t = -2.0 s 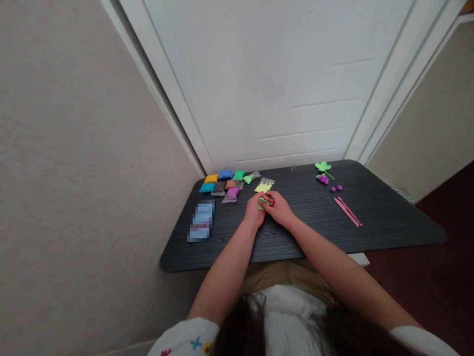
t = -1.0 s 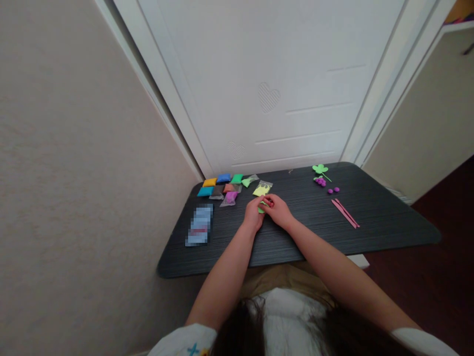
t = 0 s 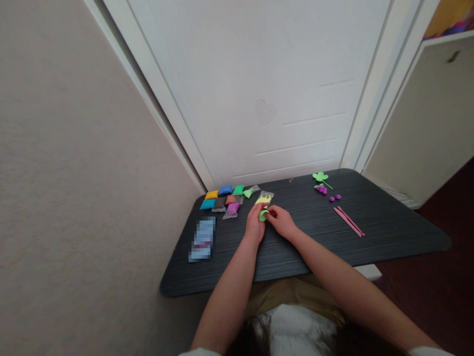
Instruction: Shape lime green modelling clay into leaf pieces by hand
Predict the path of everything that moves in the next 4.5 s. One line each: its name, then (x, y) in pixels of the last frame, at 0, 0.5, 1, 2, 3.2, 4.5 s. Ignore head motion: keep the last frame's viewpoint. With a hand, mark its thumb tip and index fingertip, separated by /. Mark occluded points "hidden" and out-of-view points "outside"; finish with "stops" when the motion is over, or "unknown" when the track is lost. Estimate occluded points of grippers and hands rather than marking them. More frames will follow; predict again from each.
right hand: (266, 216)/(266, 213) (271, 210)/(270, 207) stops

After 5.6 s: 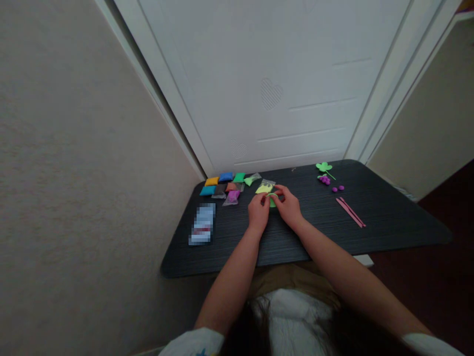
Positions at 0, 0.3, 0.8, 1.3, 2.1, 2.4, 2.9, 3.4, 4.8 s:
right hand: (275, 196)/(276, 186) (275, 196)/(273, 195) (275, 196)/(272, 194) (274, 196)/(272, 196) (274, 196)/(272, 196) (273, 197)/(272, 199) (272, 197)/(273, 199) (274, 196)/(272, 195) (274, 197)/(270, 193)

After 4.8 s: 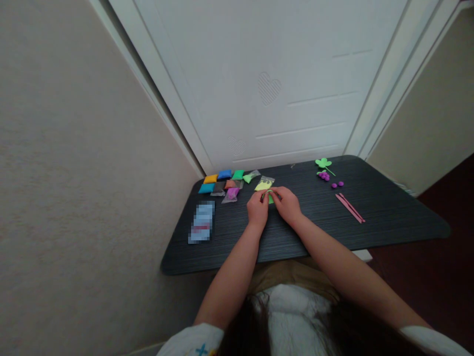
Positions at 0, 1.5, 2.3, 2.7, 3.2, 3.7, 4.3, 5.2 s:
left hand: (268, 194)/(268, 191) (268, 196)/(267, 192) (268, 197)/(268, 196) (269, 196)/(269, 199) (269, 195)/(267, 202) (268, 195)/(268, 197) (269, 194)/(267, 201) (268, 195)/(268, 196)

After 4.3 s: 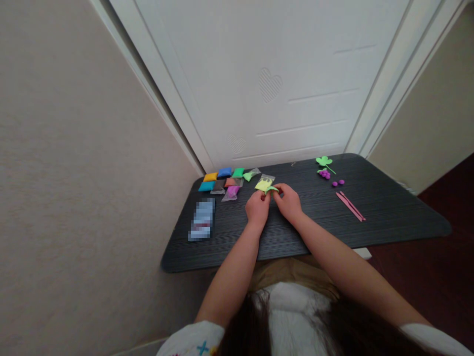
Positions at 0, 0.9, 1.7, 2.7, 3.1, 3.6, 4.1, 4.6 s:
left hand: (269, 193)/(267, 199) (268, 193)/(268, 195) stops

